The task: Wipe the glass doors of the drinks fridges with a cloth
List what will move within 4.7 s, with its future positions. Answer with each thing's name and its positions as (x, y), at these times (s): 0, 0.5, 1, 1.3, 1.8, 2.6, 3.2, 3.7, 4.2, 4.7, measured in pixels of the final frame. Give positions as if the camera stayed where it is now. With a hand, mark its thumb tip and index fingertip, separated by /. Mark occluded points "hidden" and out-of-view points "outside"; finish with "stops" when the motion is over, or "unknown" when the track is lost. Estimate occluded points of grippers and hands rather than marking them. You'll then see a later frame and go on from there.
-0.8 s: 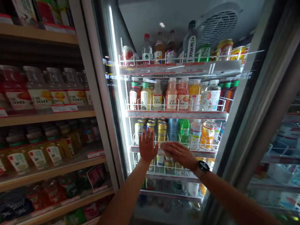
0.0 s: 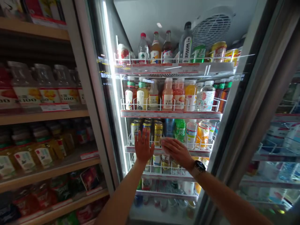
white cleaning cloth: (165, 144) (144, 143) (136, 125) (136, 148) (140, 143) (184, 134) (198, 119) (183, 156) (183, 128) (179, 136)
left hand: (154, 142)/(149, 131) (133, 140)/(127, 130) (134, 143)/(127, 131) (135, 145)/(127, 131) (134, 141)/(128, 131) (174, 136)/(170, 124) (174, 136)/(171, 125) (174, 136)/(171, 124) stops
right hand: (168, 149)/(160, 145) (148, 151)/(139, 147) (140, 134)/(129, 128) (141, 153)/(131, 149) (146, 149)/(136, 146) (185, 143)/(179, 136) (201, 127)/(197, 119) (187, 160)/(180, 156) (184, 134)/(178, 127) (183, 142)/(175, 139)

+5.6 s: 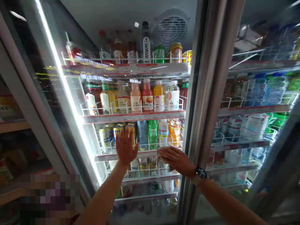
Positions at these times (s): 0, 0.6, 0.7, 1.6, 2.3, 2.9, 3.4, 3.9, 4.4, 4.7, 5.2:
white cleaning cloth: (164, 154) (165, 155) (164, 155) (163, 149) (150, 166) (144, 145) (145, 149) (139, 131) (137, 154) (133, 128) (120, 154)
left hand: (138, 142)/(132, 131) (137, 142)/(132, 130) (137, 143)/(131, 130) (138, 144)/(131, 131) (137, 144)/(132, 132) (137, 144)/(132, 131) (147, 163)/(145, 148) (148, 139)/(143, 126) (145, 156)/(140, 146) (144, 134)/(136, 122) (126, 157)/(121, 148)
right hand: (166, 160)/(159, 157) (170, 160)/(161, 158) (170, 160)/(161, 159) (168, 154)/(160, 151) (155, 169)/(145, 168) (148, 149)/(139, 143) (151, 159)/(152, 141) (154, 133)/(153, 121) (153, 141)/(155, 129) (152, 145)/(155, 134) (151, 146)/(155, 135)

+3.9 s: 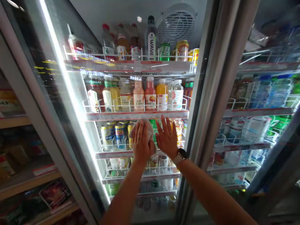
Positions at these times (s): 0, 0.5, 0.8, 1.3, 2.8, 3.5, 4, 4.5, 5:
white cleaning cloth: (143, 131) (139, 153) (136, 127) (123, 153) (99, 172) (88, 156) (111, 134) (128, 160) (129, 144)
left hand: (152, 138)/(147, 125) (147, 155)/(143, 146) (147, 133)/(140, 122) (129, 156)/(124, 146) (98, 170)/(84, 165) (92, 153)/(74, 148) (124, 139)/(114, 129) (130, 163)/(138, 156) (136, 149)/(137, 140)
right hand: (157, 133)/(157, 120) (156, 140)/(158, 129) (154, 145)/(158, 134) (154, 146)/(158, 134) (138, 148)/(139, 138) (138, 148)/(139, 138) (138, 147)/(139, 137) (140, 147)/(139, 137) (144, 153)/(140, 141)

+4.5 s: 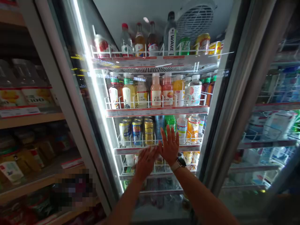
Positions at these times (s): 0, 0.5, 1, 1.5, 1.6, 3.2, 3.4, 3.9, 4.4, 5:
white cleaning cloth: (149, 153) (151, 137) (157, 150) (210, 138) (223, 142) hidden hidden outside (110, 185) (51, 197)
left hand: (150, 157)/(159, 149) (157, 142)/(160, 133) (160, 154)/(162, 143) (211, 147)/(207, 133) (222, 143)/(217, 129) unknown
right hand: (161, 140)/(162, 130) (165, 146)/(162, 134) (170, 165)/(167, 152) (211, 144)/(205, 131) (222, 142)/(213, 132) unknown

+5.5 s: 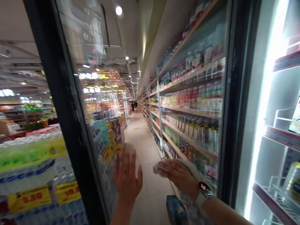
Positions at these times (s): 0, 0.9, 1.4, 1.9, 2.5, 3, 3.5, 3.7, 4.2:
white cleaning cloth: (174, 168) (147, 136) (145, 176) (148, 171) (144, 148) (158, 159) (184, 166) (188, 165) (202, 170)
left hand: (140, 165)/(137, 152) (124, 158)/(114, 145) (123, 159)/(115, 148) (125, 162)/(116, 149) (127, 159)/(116, 148) (127, 162)/(127, 151) (158, 162)/(155, 151) stops
right hand: (171, 170)/(158, 168) (139, 140)/(128, 132) (138, 180)/(127, 179) (140, 175)/(129, 171) (141, 150)/(129, 144) (154, 161)/(143, 159) (180, 173)/(181, 164) (183, 170)/(189, 160) (197, 172)/(205, 164)

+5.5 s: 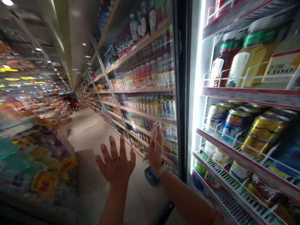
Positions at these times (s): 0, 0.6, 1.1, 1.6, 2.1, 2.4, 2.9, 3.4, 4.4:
white cleaning cloth: (156, 131) (151, 135) (149, 124) (156, 122) (154, 145) (152, 115) (151, 138) (170, 128) (169, 128)
left hand: (132, 150)/(122, 139) (124, 138)/(116, 128) (126, 133)/(122, 124) (141, 137)/(138, 129) (141, 138)/(138, 130) (142, 139)/(139, 131) (142, 140)/(139, 132) stops
right hand: (154, 141)/(157, 130) (153, 143)/(150, 133) (148, 132)/(146, 123) (153, 130)/(155, 122) (152, 149)/(154, 142) (149, 124)/(150, 114) (147, 144)/(147, 137) (168, 133)/(172, 125) (167, 134)/(168, 126)

